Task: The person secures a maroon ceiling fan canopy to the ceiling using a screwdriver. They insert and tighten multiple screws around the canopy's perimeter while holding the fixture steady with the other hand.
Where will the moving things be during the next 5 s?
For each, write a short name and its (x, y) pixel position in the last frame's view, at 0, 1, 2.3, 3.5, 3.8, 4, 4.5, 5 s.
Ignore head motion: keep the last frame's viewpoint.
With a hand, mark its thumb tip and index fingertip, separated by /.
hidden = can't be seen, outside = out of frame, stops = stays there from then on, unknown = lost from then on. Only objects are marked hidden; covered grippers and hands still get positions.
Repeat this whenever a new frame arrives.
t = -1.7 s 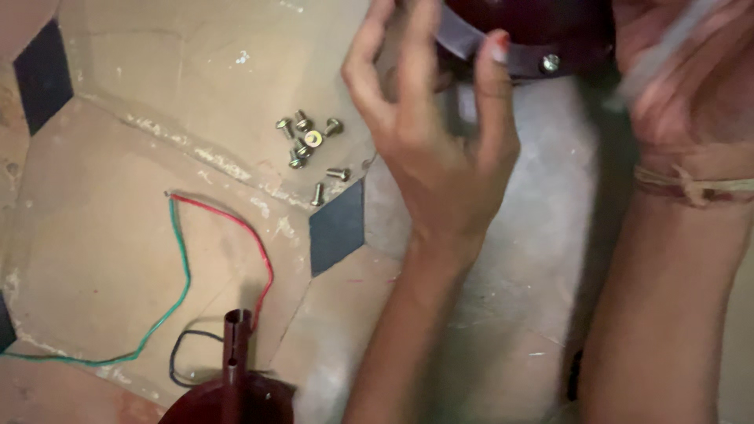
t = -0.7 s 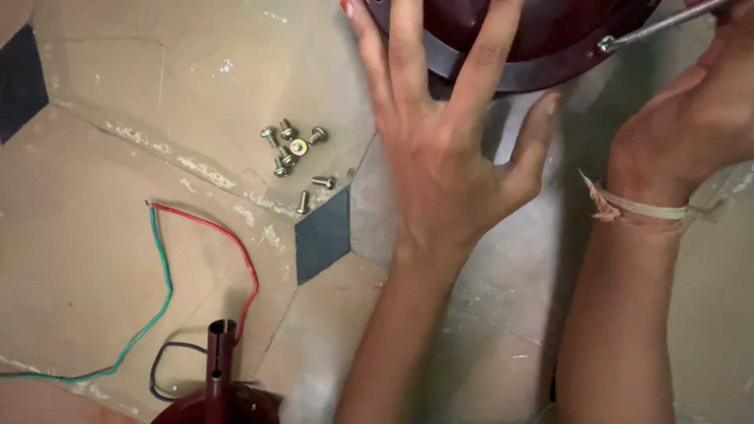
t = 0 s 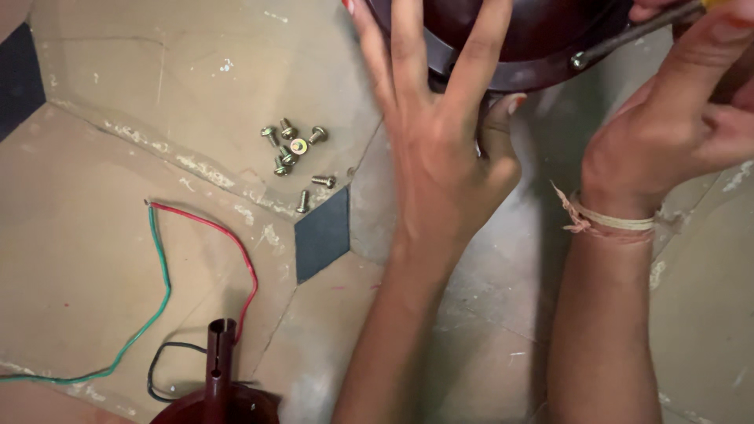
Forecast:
maroon round fan housing: (507, 29) (484, 31) (488, 33) (504, 32) (521, 20) stops
yellow-handled screwdriver: (660, 24) (654, 15) (651, 27) (623, 27) (633, 40) (660, 50) (673, 37) (667, 26)
small metal screw: (317, 134) (317, 134) (317, 134) (317, 134) (317, 134) (317, 134) (342, 126) (382, 105)
small metal screw: (578, 60) (562, 73) (563, 66) (595, 38) hidden hidden hidden hidden
left hand: (498, 104)/(500, 14) (484, 104)/(500, 11) (496, 96)/(496, 12) (534, 87)/(478, 0) (485, 63)/(470, 16) (348, 120)/(340, 74) (343, 144)/(328, 113) (406, 91)/(396, 80)
right hand: (733, 13)/(668, 18) (683, 3)/(641, 24) (673, 13)/(637, 27) outside/(650, 17) outside/(659, 9) outside/(674, 10) outside/(696, 10) outside/(698, 4)

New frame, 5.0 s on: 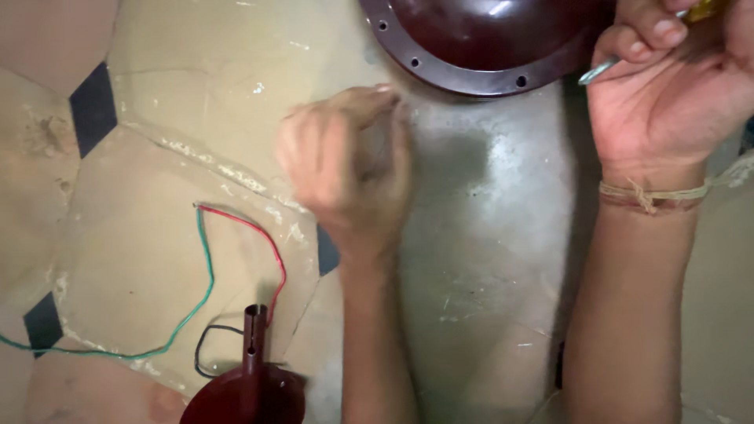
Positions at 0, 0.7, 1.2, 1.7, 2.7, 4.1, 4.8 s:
yellow-handled screwdriver: (660, 29) (679, 33) (695, 35) (698, 4) outside (664, 28) (665, 29)
small metal screw: (383, 116) (441, 78) (463, 88) (500, 84) hidden hidden (516, 88)
left hand: (401, 103)/(388, 95) (448, 78)/(429, 81) (461, 96)/(451, 60) (489, 89)/(488, 74) (487, 88)/(511, 64) (501, 92)/(521, 73) (532, 100)/(513, 43)
right hand: outside/(690, 7) outside outside/(690, 1) outside/(659, 9) outside/(671, 8) outside/(663, 20) outside/(669, 12)

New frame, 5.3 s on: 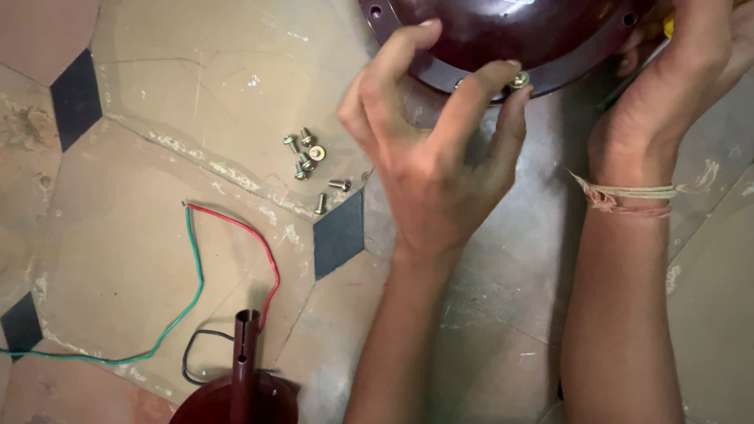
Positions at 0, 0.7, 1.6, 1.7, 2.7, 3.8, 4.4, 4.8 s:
yellow-handled screwdriver: (668, 28) (670, 28) (660, 20) (653, 19) (704, 23) (663, 22) stops
small metal screw: (520, 80) (522, 88) (549, 87) (552, 89) (488, 74) hidden hidden hidden
left hand: (524, 92)/(506, 67) (523, 102)/(508, 84) (531, 93)/(529, 83) (532, 91)/(535, 81) (487, 85)/(486, 87) (470, 85)/(485, 71) (461, 90)/(482, 77) (457, 90)/(485, 74)
right hand: outside/(657, 25) outside/(657, 27) outside/(655, 5) outside/(649, 8) outside/(669, 2) outside/(633, 18) outside/(643, 14) outside/(646, 15)

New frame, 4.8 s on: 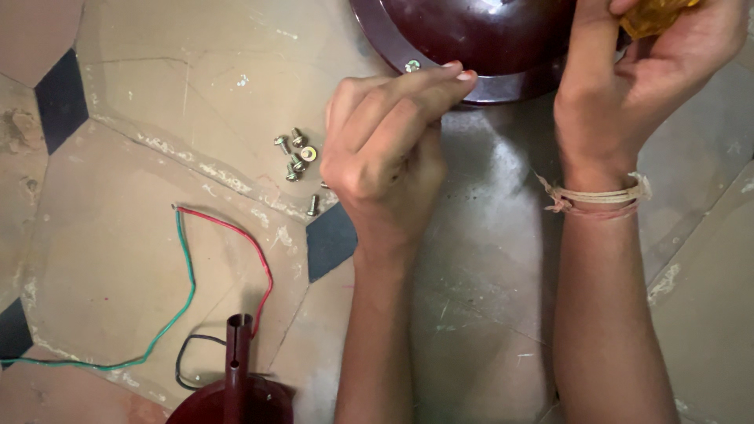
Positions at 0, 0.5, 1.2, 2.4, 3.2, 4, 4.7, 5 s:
yellow-handled screwdriver: (650, 18) (650, 16) (658, 16) (658, 15) (665, 14) stops
small metal screw: hidden hidden (465, 68) hidden (461, 77) (468, 75) (463, 85) (463, 85)
left hand: (439, 91)/(464, 75) (428, 97)/(456, 77) (445, 93)/(463, 70) (465, 83)/(463, 85) (472, 81)/(457, 87) (479, 80)/(461, 76) (477, 96)/(437, 22) (468, 101)/(469, 36)
right hand: outside/(629, 11) outside/(628, 11) outside/(634, 8) outside/(634, 12) outside/(637, 16) outside/(639, 15) outside outside

